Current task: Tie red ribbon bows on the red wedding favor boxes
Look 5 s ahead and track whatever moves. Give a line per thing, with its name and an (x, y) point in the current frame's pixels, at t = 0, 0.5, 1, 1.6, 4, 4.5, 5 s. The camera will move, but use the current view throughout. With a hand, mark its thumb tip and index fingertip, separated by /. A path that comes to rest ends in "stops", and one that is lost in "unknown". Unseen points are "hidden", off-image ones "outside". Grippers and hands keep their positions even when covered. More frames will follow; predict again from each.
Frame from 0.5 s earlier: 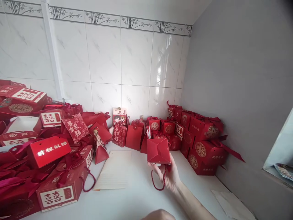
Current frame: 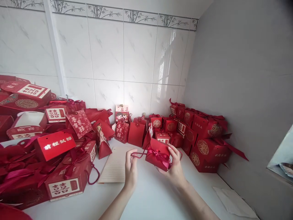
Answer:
left hand: (135, 155)/(137, 152) (144, 156)/(143, 151) (153, 169)/(156, 171) (155, 170)/(158, 173) unknown
right hand: (157, 165)/(168, 146) (157, 167)/(162, 148) stops

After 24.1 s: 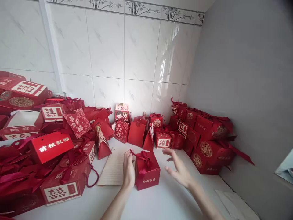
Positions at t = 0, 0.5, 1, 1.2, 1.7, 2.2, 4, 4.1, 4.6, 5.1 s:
red favor box with gold emblem and ribbon bow: (147, 170) (152, 170) (158, 177) (160, 180) (161, 179) (161, 179) (151, 166) (154, 169) stops
black and clear pen: (178, 177) (177, 175) (178, 157) (179, 163) (187, 150) (189, 149) (181, 168) stops
lined paper notepad: (113, 167) (113, 167) (113, 167) (113, 167) (116, 168) (120, 167) stops
left hand: (130, 154)/(133, 152) (142, 156)/(142, 160) unknown
right hand: (164, 167)/(163, 154) (172, 163)/(175, 168) (175, 154)/(175, 152) (180, 152)/(178, 150) (180, 150)/(177, 152) (189, 151)/(188, 144) (152, 174)/(153, 186) (151, 175)/(150, 187) (146, 196)/(140, 201) (143, 200)/(136, 206)

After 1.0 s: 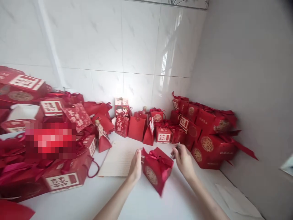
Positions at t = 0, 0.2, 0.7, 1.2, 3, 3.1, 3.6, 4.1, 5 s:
red favor box with gold emblem and ribbon bow: (156, 169) (158, 172) (159, 171) (159, 171) (150, 159) stops
black and clear pen: (177, 150) (178, 157) (186, 143) (188, 143) (180, 162) stops
right hand: (174, 148)/(174, 146) (179, 146)/(177, 143) (179, 144)/(176, 146) (188, 145)/(187, 137) (150, 167)/(152, 178) (149, 167)/(148, 179) (144, 187)/(139, 191) (141, 191)/(134, 196) (159, 165)/(165, 170)

